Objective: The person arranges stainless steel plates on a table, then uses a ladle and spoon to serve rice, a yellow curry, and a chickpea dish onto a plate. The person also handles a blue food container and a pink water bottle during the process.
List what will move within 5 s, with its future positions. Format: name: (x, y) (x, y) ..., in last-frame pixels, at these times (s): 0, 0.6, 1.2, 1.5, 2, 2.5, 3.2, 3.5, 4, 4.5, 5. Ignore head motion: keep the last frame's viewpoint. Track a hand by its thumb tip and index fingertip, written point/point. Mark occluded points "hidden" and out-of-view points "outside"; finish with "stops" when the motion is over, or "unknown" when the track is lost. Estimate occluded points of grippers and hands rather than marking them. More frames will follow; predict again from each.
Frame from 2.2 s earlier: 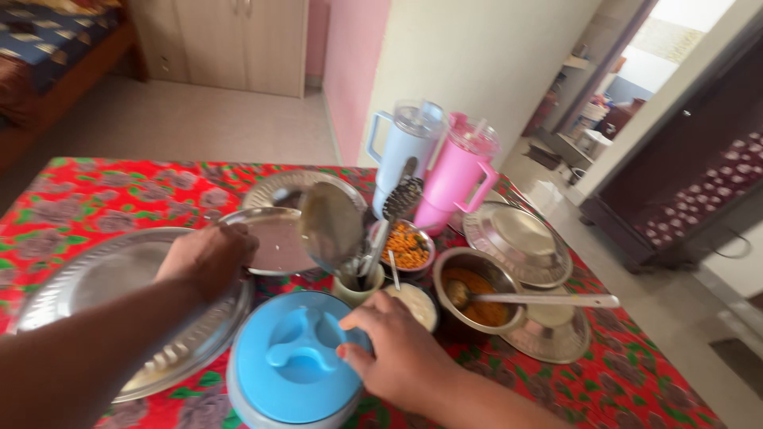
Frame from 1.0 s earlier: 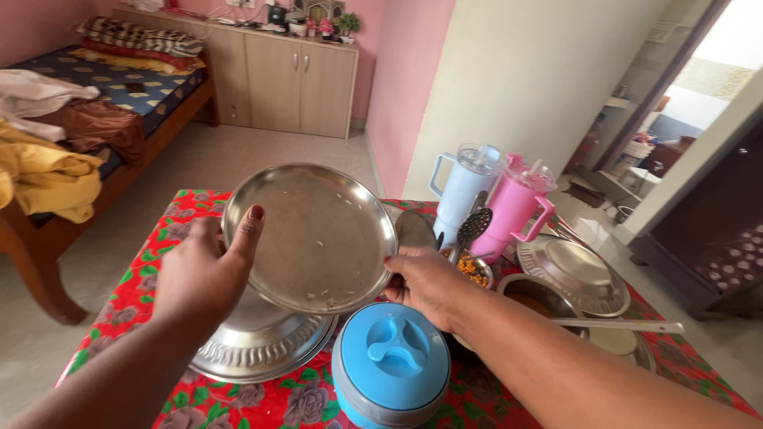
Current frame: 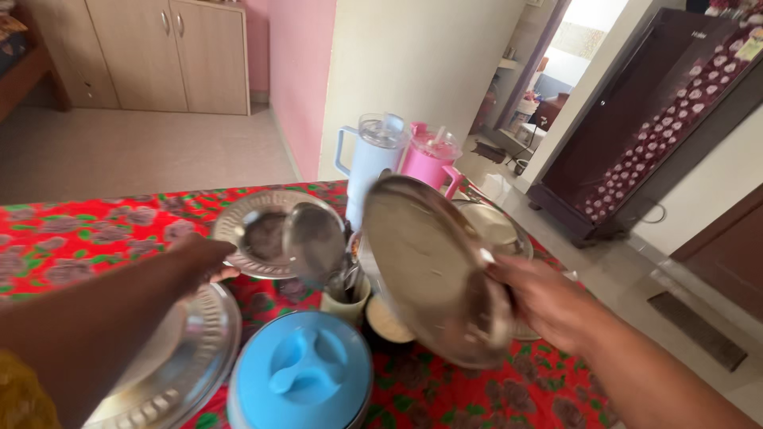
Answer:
small flat steel plate: (435, 272) (473, 260) (535, 257) (502, 299) (274, 351) (226, 242) (281, 228) (272, 250) stops
medium fluted steel plate: (272, 234) (298, 216) (276, 194) (220, 172) (83, 150) (5, 149) (89, 216) (84, 211) (110, 192) (286, 279) (713, 184)
left hand: (232, 246)/(227, 255) (257, 242)/(263, 240) (222, 226)/(225, 226) (178, 213)/(179, 214) (43, 184)/(44, 190) outside (50, 239)/(58, 253) (44, 229)/(57, 245) (49, 185)/(70, 200) (157, 205)/(184, 251) (415, 273)/(406, 299)
right hand: (492, 263)/(472, 265) (526, 293)/(513, 296) (571, 310)/(566, 305) (553, 333)/(542, 331) (368, 344)/(355, 358) (233, 260)/(231, 260) (265, 251)/(263, 255) (233, 269)/(231, 267) (351, 241)/(347, 238) (489, 286)/(480, 283) outside

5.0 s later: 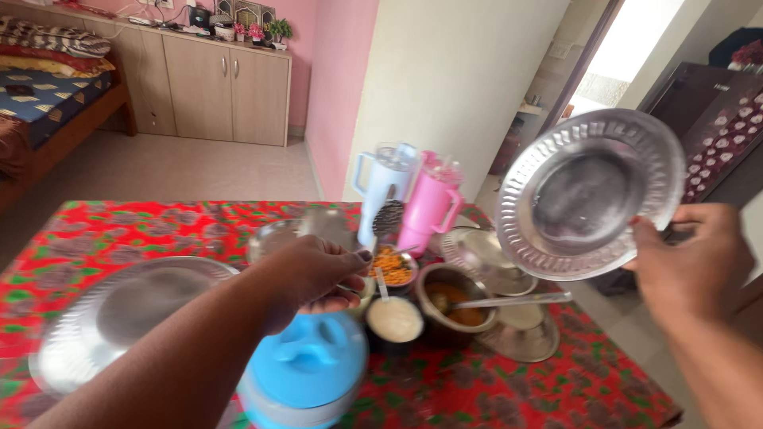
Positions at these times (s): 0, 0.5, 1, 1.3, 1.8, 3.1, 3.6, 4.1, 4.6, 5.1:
medium fluted steel plate: (590, 194) (542, 220) (489, 239) (482, 252) (485, 255) (459, 262) stops
large fluted steel plate: (131, 319) (131, 319) (131, 319) (131, 319) (131, 319) (132, 318) (124, 275) outside (86, 235) (138, 224)
left hand: (363, 252)/(359, 276) (405, 302)/(396, 323) (370, 332)/(364, 358) (362, 330)/(360, 356) (357, 324)/(355, 345) (142, 381)/(142, 382) (123, 300)/(119, 288) outside (33, 227)/(37, 228) (94, 220)/(97, 228)
right hand: (635, 218)/(671, 217) (567, 222)/(579, 218) (512, 256)/(510, 245) (495, 275)/(488, 263) (492, 295)/(493, 287) (265, 355)/(261, 323) (266, 349)/(263, 332) (274, 354)/(265, 332) (281, 353)/(272, 339) (267, 340)/(256, 323)

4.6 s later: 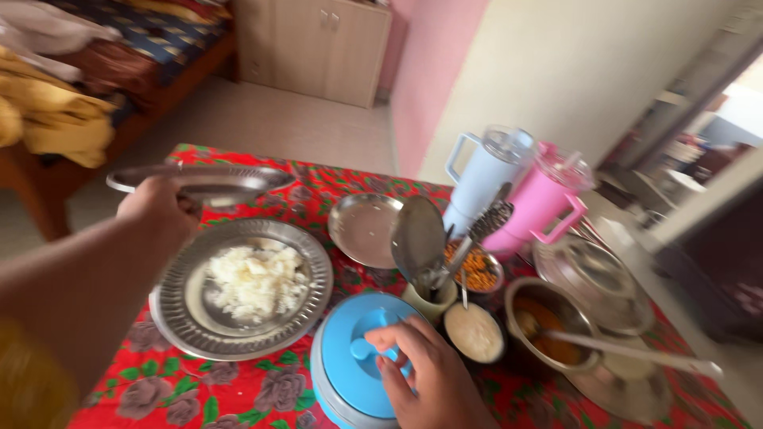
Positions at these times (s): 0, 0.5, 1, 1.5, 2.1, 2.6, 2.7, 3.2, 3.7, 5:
large fluted steel plate: (200, 181) (246, 176) (251, 191) stops
steel curry pot: (551, 328) (551, 328) (551, 328) (551, 329) (599, 368) (368, 355) (300, 363) (209, 372) (169, 393) (165, 405)
long steel ladle: (616, 348) (616, 348) (616, 348) (616, 348) (616, 348) (616, 348) (616, 348) (325, 286) (316, 313) (332, 358)
left hand: (158, 167)/(161, 168) (209, 166)/(210, 174) (195, 182)/(188, 196) (194, 335)/(134, 337) (199, 348)/(177, 347) (186, 316)/(207, 343) (185, 340)/(214, 345) (122, 391)/(168, 402) (54, 388)/(127, 398) (41, 399)/(100, 378)
right hand: (385, 365)/(376, 345) (378, 356)/(369, 332) (437, 319)/(434, 309) (568, 360)/(587, 352) (636, 385)/(645, 398) (420, 380)/(425, 412) (360, 380)/(363, 420) (311, 356)/(326, 319) (322, 422)/(276, 386) outside

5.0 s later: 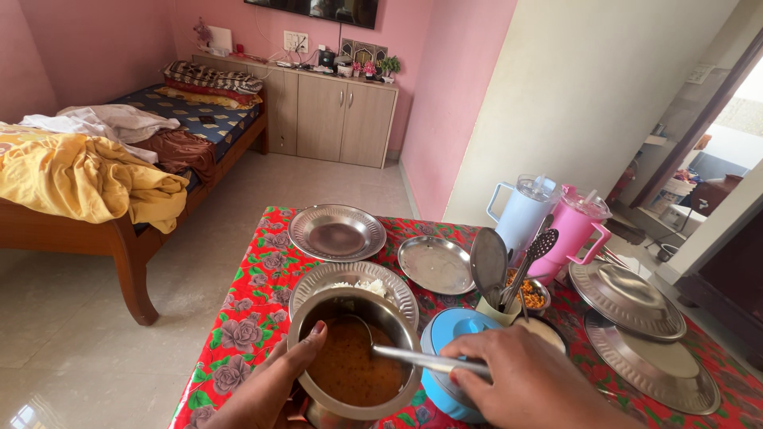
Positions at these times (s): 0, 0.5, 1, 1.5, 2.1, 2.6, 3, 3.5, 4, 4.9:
steel curry pot: (354, 355) (350, 361) (358, 361) (344, 353) (326, 366) (321, 381) (321, 385) (332, 374) (360, 335) (345, 323)
long steel ladle: (420, 359) (426, 350) (426, 371) (419, 363) (435, 347) (425, 353) (423, 342) (437, 339) (422, 331) (484, 183)
left hand: (316, 331)/(313, 339) (312, 340)/(306, 350) (322, 340)/(315, 342) (305, 343)/(303, 345) (292, 380)/(288, 351) (292, 425)/(289, 386) (296, 427)/(291, 390) (295, 376)/(294, 365) (328, 324)/(329, 333) (319, 311)/(327, 327)
right hand: (462, 378)/(453, 366) (480, 379)/(472, 357) (464, 389)/(454, 376) (477, 390)/(469, 385) (463, 370)/(462, 368) (450, 378)/(453, 367) (465, 372)/(464, 357) (467, 358)/(464, 356) (462, 338)/(455, 332) (420, 367)/(429, 372)

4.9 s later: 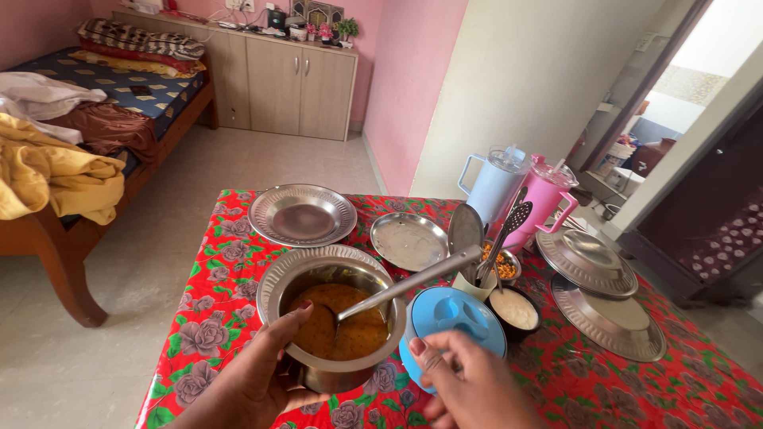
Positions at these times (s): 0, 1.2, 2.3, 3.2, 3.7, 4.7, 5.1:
steel curry pot: (335, 322) (406, 181) (407, 199) (414, 228) (414, 232) (413, 238) (413, 238)
small steel bowl of chickpeas: (502, 266) (502, 266) (502, 266) (511, 252) (575, 240) (407, 260) (344, 277)
left hand: (302, 309)/(311, 322) (373, 173)/(377, 185) (389, 205)/(374, 219) (404, 233)/(387, 243) (403, 236)/(398, 249) (352, 243)/(367, 260) (308, 267)/(327, 278)
right hand: (415, 356)/(422, 358) (464, 183)/(449, 174) (531, 268)/(528, 272) (528, 267)/(525, 272) (606, 258)/(606, 262) (436, 276)/(436, 285) (392, 271)/(390, 285)

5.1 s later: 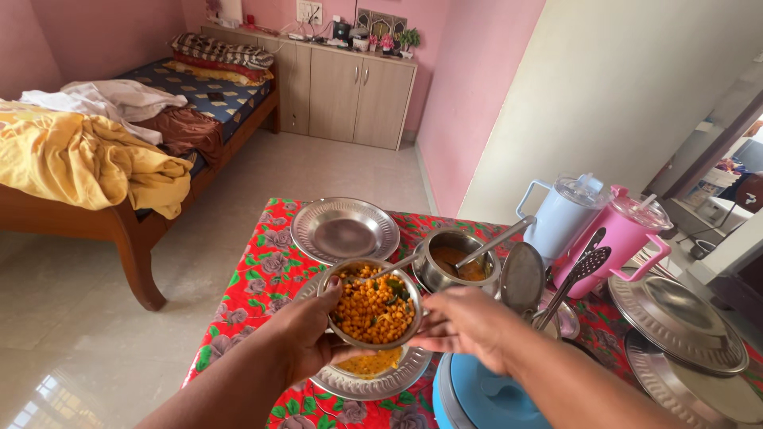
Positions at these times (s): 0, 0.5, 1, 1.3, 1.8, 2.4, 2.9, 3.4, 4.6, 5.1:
small steel bowl of chickpeas: (371, 304) (366, 330) (351, 314) (357, 312) (353, 313) (347, 320) (333, 319) (316, 333) (349, 327) (332, 331)
small steel spoon: (387, 269) (386, 298) (427, 299) (404, 318) (400, 314) (409, 283) (412, 281) (403, 283) (388, 321) (399, 281)
left hand: (336, 285)/(356, 298) (323, 301)/(356, 313) (307, 295)/(336, 309) (312, 292)/(342, 305) (309, 294)/(338, 306) (303, 305)/(334, 312) (295, 309)/(323, 314) (273, 319)/(305, 320) (305, 315)/(334, 320) (290, 322)/(321, 324)
right hand: (428, 300)/(424, 315) (419, 299)/(416, 293) (455, 280)/(453, 267) (425, 303)/(422, 300) (435, 302)/(429, 300) (448, 280)/(440, 277) (436, 282)/(433, 279) (422, 277)/(419, 270) (421, 314)/(408, 306) (434, 278)/(425, 274)

